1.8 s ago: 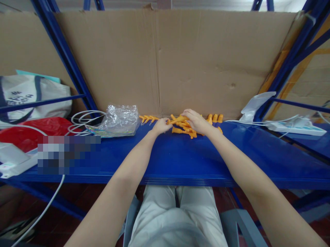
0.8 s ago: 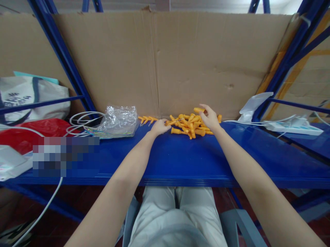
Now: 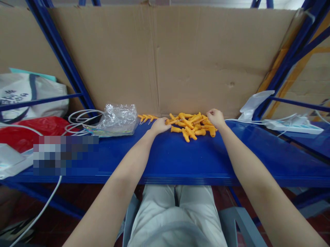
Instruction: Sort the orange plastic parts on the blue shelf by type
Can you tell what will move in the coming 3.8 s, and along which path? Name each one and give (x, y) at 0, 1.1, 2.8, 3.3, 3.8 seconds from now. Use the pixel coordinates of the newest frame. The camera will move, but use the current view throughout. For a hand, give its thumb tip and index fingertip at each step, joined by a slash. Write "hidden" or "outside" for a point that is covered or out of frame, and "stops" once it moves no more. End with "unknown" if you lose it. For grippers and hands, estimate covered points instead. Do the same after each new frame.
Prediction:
orange plastic corkscrew sleeve: (209, 114) (220, 117) (214, 118) stops
orange T-handle corkscrew: (169, 122) (169, 122) (169, 121) (164, 117) (159, 118)
left hand: (169, 126)/(169, 124) (170, 126)/(169, 124) (170, 124)/(168, 125) (164, 122)/(166, 120) (162, 122)/(163, 119)
right hand: (208, 114)/(205, 115) (219, 118)/(221, 118) unknown

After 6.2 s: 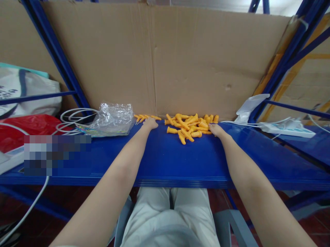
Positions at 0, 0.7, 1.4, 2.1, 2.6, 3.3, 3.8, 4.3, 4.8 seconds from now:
orange T-handle corkscrew: hidden hidden (167, 118) (162, 113) (151, 113) hidden hidden hidden hidden
orange plastic corkscrew sleeve: hidden hidden hidden (167, 121) (161, 125) (166, 126) (169, 125) (171, 126) (174, 126)
left hand: (155, 125)/(155, 120) (166, 127)/(168, 121) (166, 125)/(168, 121) (163, 113)/(163, 107) (153, 111)/(149, 105) (163, 123)/(163, 125) (168, 124)/(169, 124) (168, 126)/(167, 127) (170, 126)/(172, 126)

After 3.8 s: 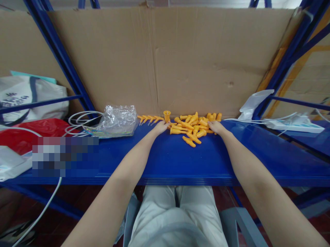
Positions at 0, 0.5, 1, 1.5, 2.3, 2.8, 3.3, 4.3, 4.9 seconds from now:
orange T-handle corkscrew: hidden hidden hidden (163, 115) (168, 114) (168, 114) (168, 115) (173, 121) (173, 121)
orange plastic corkscrew sleeve: (171, 125) (174, 126) (176, 126) (179, 118) (181, 119) (184, 118) (182, 119) stops
right hand: (206, 121)/(206, 126) (204, 121)/(206, 127) (206, 120)/(205, 127) (184, 116)/(183, 114) (182, 119)/(185, 120) (183, 121)/(184, 118) (182, 118)/(186, 121) (184, 119)/(182, 117) (186, 122)/(184, 117)

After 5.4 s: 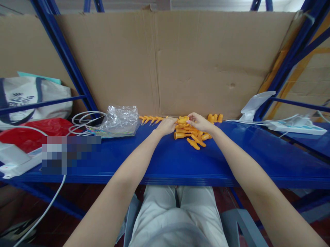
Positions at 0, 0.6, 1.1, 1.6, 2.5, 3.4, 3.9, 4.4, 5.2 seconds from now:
orange T-handle corkscrew: (175, 121) (168, 116) (175, 123) (175, 122) (175, 122) (175, 122) (174, 122) stops
right hand: (185, 121)/(186, 119) (184, 118)/(186, 120) (185, 120)/(185, 119) (188, 122)/(183, 118) (185, 118)/(184, 115) (183, 123)/(183, 121) (183, 123)/(182, 120) (184, 125)/(183, 120) (194, 121)/(187, 117)

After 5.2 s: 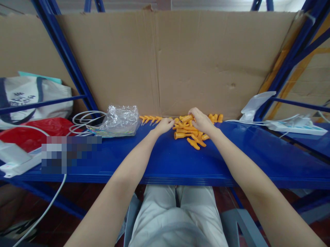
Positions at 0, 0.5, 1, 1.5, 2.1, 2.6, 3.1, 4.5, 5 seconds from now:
orange T-handle corkscrew: (172, 121) (167, 122) (167, 121) (168, 122) (167, 120) (163, 119) (158, 115) (162, 119) (164, 118)
orange plastic corkscrew sleeve: (187, 119) (212, 108) (222, 120) (222, 123) (217, 120) stops
left hand: (173, 121)/(171, 127) (168, 122)/(166, 127) (169, 123)/(168, 128) (170, 123)/(169, 128) (169, 121)/(169, 125) (164, 120)/(166, 122) (162, 120)/(167, 118) (162, 122)/(160, 123) (160, 120)/(159, 119)
right hand: (194, 121)/(187, 117) (209, 112)/(213, 109) (218, 124)/(222, 126) (220, 127)/(222, 128) (216, 127)/(215, 125) (215, 126)/(214, 124) stops

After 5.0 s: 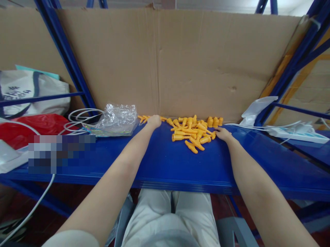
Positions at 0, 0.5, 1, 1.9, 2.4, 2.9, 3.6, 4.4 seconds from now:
orange T-handle corkscrew: hidden (170, 122) (175, 122) (177, 110) (168, 113) (172, 112) (172, 117) (171, 119)
orange plastic corkscrew sleeve: hidden hidden hidden hidden (176, 120) (188, 118) (188, 117) (184, 120)
left hand: (159, 120)/(158, 120) (163, 120)/(164, 117) (172, 126)/(176, 127) (172, 115)/(175, 113) (172, 117)/(171, 115) (178, 114)/(177, 113) (175, 120)/(172, 105) (171, 121)/(170, 109)
right hand: (215, 130)/(212, 128) (215, 130)/(212, 128) (215, 130)/(212, 128) (215, 130)/(212, 128) (218, 129)/(215, 125) (186, 119)/(187, 113) (184, 120)/(186, 115) (184, 115)/(185, 119)

